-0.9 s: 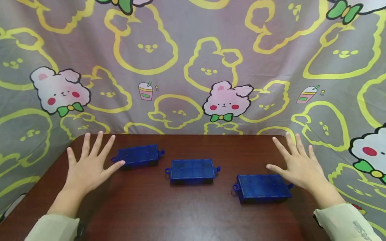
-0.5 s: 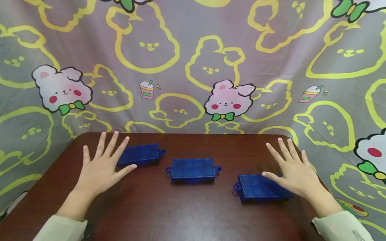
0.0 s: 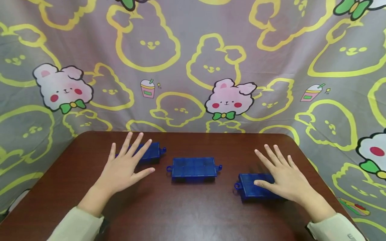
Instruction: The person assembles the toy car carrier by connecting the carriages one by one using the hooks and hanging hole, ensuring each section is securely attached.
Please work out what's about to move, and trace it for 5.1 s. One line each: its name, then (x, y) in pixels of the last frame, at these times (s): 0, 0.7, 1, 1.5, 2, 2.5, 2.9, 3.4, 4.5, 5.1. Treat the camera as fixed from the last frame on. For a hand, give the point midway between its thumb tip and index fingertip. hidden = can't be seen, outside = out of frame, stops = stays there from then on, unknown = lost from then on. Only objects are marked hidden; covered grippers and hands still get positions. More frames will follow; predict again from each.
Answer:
blue toy carriage: (265, 187) (265, 187) (265, 187) (265, 187) (264, 187) (264, 188) (260, 184) (253, 178) (248, 170) (248, 169)
left hand: (152, 155) (176, 162) (185, 164) (190, 168) (190, 171) unknown
right hand: (255, 166) (243, 182) (242, 187) (246, 188) (245, 189) (244, 189) (240, 184) (235, 177) (231, 169) (230, 170)

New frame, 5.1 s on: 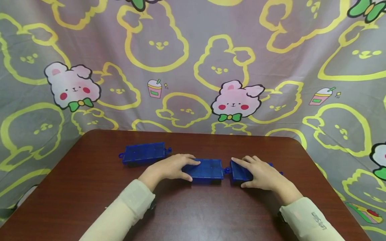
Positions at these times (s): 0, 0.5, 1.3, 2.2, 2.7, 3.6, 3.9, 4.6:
blue toy carriage: (145, 153) (145, 153) (145, 153) (145, 154) (146, 154) (147, 160) (147, 162) (149, 166)
right hand: (236, 173) (236, 173) (215, 169) (199, 172) stops

